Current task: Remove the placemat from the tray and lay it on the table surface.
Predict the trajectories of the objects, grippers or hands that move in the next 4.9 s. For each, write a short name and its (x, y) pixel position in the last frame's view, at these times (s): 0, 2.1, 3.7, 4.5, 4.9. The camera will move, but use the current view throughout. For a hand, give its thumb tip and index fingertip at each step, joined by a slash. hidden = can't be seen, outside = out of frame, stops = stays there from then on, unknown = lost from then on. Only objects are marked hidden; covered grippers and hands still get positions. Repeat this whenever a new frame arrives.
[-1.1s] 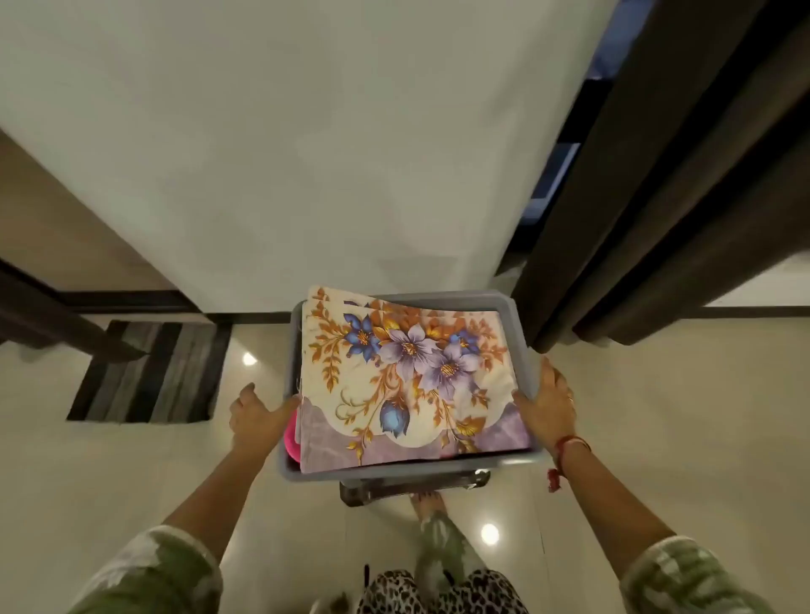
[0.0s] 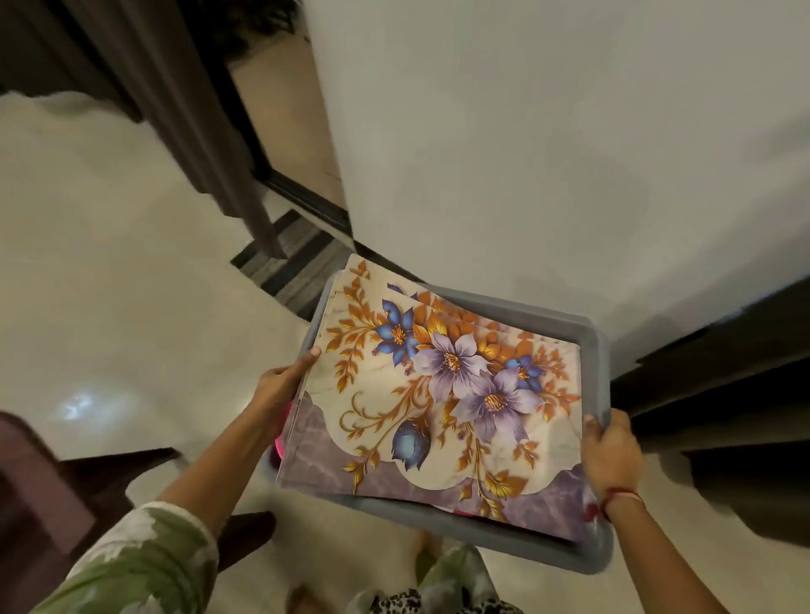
gray plastic tray: (443, 415) hidden hidden outside outside
floral placemat: (437, 403) hidden hidden outside outside

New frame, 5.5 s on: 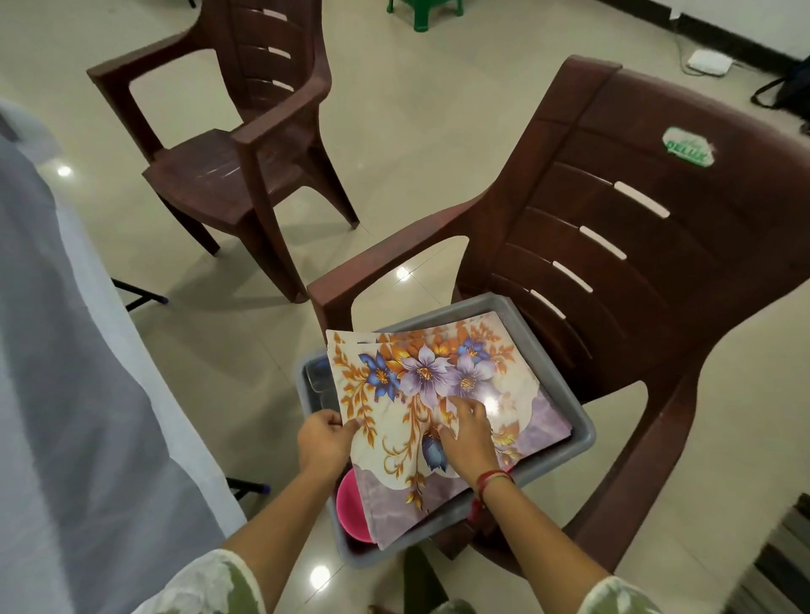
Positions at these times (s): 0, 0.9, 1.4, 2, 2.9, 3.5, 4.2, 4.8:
floral placemat: (437, 418) (440, 402) (90, 453) outside outside outside outside outside
left hand: (357, 419)/(351, 430) (367, 422)/(373, 410) outside unknown
right hand: (444, 426)/(449, 401) (486, 425)/(500, 401) (213, 341)/(224, 231) outside outside outside outside outside

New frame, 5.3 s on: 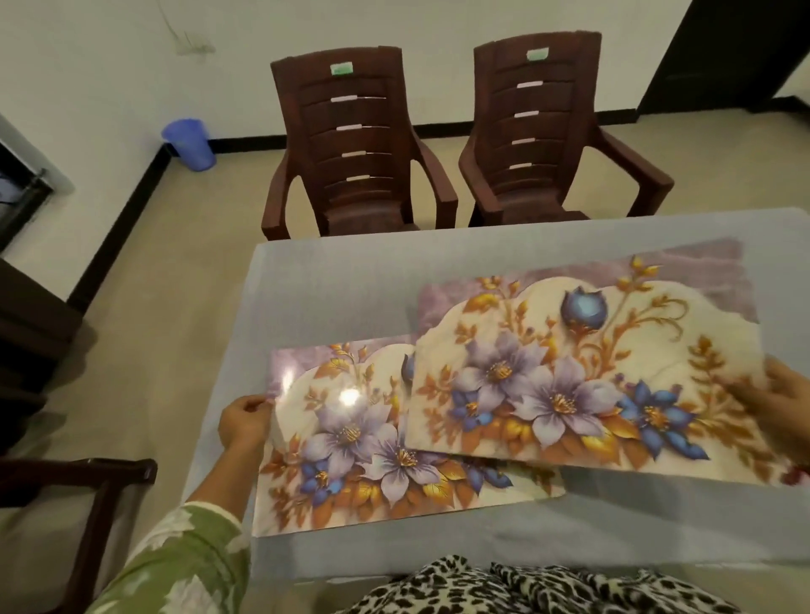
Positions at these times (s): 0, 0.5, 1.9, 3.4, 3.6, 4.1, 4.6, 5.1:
floral placemat: (557, 399) (688, 383) outside outside outside outside (795, 229) (727, 232)
floral placemat: (399, 437) (396, 421) stops
floral placemat: hidden hidden (717, 459) (754, 436) stops
left hand: (270, 403)/(269, 402) (404, 362)/(409, 363) (625, 404)/(615, 399) outside outside outside outside outside

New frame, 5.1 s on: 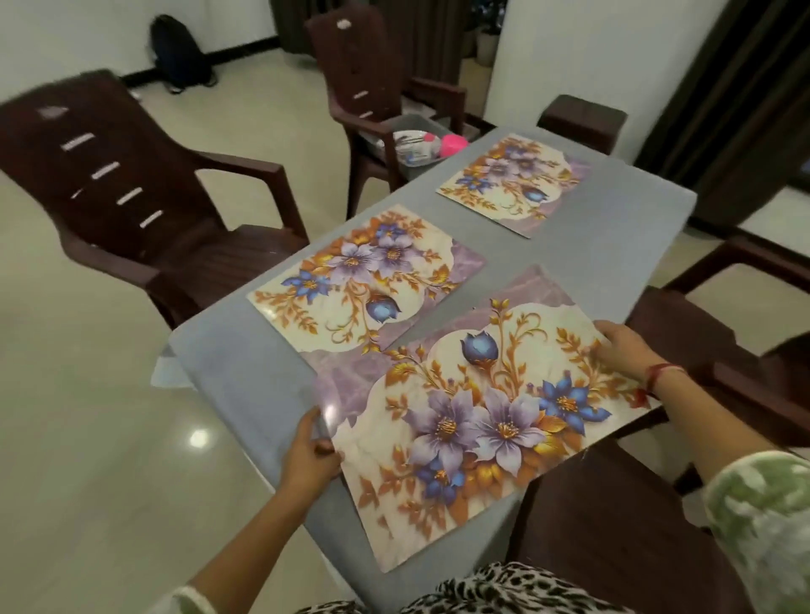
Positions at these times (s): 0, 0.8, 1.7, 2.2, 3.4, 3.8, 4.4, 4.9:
floral placemat: (478, 408) (471, 345) (522, 307) (563, 281) (591, 260) (586, 258) (593, 245) (593, 245)
floral placemat: (514, 181) (514, 181) (514, 181) (514, 181) (514, 184) (498, 173) stops
floral placemat: (367, 281) (367, 281) (367, 281) (367, 281) (367, 281) (367, 281) (360, 284) (335, 288)
floral placemat: hidden (461, 446) (435, 421) (436, 373) stops
left hand: (339, 455)/(323, 412) (403, 488)/(333, 439) (409, 457)/(336, 430) (478, 300)/(443, 288) (511, 210)/(491, 200) (489, 202)/(470, 192) (421, 264)/(385, 267) (394, 280)/(346, 294)
right hand: (595, 351)/(580, 335) (543, 269)/(532, 257) (589, 234)/(576, 228) (643, 200)/(634, 191) (605, 214)/(602, 200) (600, 212)/(599, 198) (560, 242)/(540, 230) (531, 339)/(496, 330)

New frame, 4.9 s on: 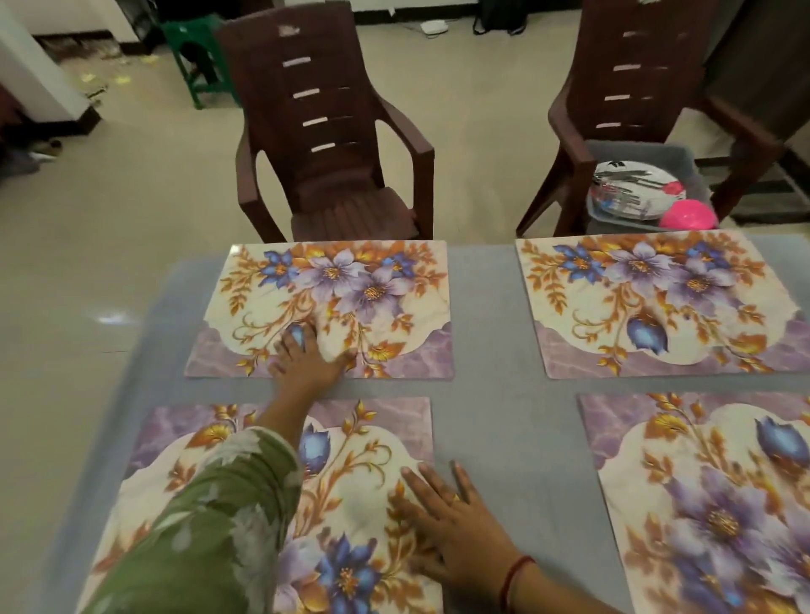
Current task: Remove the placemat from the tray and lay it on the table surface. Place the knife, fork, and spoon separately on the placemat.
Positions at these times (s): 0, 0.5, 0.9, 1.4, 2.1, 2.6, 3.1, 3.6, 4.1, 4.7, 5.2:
floral placemat: (734, 506) (734, 506) (734, 506) (734, 506) (733, 526) (735, 517) (742, 517) (736, 513) (704, 470) stops
floral placemat: (285, 513) (285, 512) (286, 511) (300, 478) (300, 478) (300, 478) (300, 478) (300, 478) (300, 478) hidden hidden
left hand: (353, 348)/(302, 325) (317, 343)/(269, 325) (300, 356)/(252, 339) (310, 351)/(266, 329) (486, 378)/(443, 352) (489, 385)/(450, 361) (545, 377)/(509, 346) (585, 407)/(545, 382) (700, 415)/(668, 383) outside outside
right hand: (406, 562)/(400, 501) (402, 559)/(406, 485) (403, 562)/(408, 491) (546, 454)/(561, 397) outside outside (809, 552)/(782, 468) outside outside outside outside

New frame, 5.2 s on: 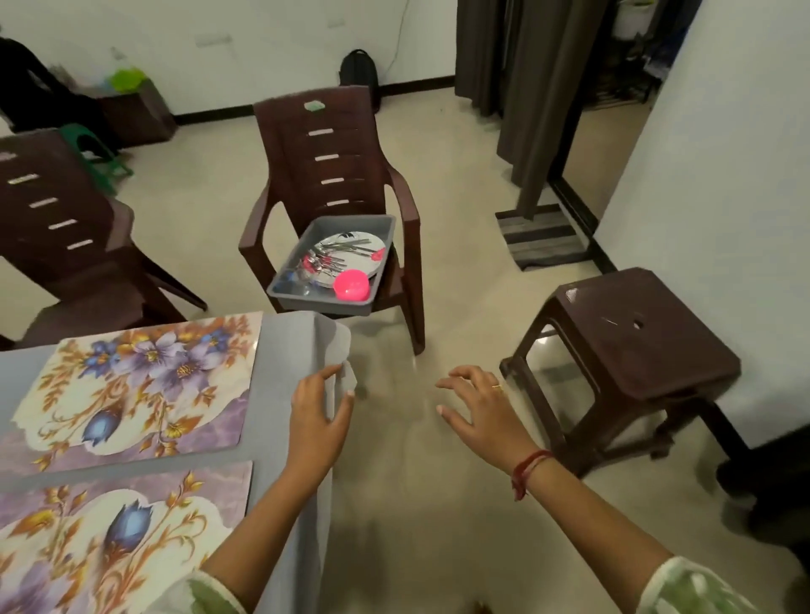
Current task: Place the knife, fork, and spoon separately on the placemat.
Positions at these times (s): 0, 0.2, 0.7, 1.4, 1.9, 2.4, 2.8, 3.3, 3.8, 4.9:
steel table knives: (354, 246) (354, 246) (354, 246) (354, 246) (354, 246) (346, 243) (350, 241) (358, 237) (352, 232) (142, 272)
left hand: (353, 390)/(341, 366) (339, 376)/(325, 357) (292, 303)/(277, 292) (279, 222)/(272, 220) (296, 228)/(291, 235) (303, 230)/(300, 240) (301, 242)/(296, 243) (296, 239)/(292, 242) (287, 229)/(283, 228) (153, 268)/(152, 267)
right hand: (440, 406)/(438, 387) (426, 380)/(422, 364) (365, 278)/(364, 276) (345, 203)/(342, 200) (351, 234)/(350, 227) (357, 247)/(359, 243) (365, 243)/(366, 244) (373, 238)/(373, 241) (365, 236)/(366, 242) (173, 270)/(192, 270)

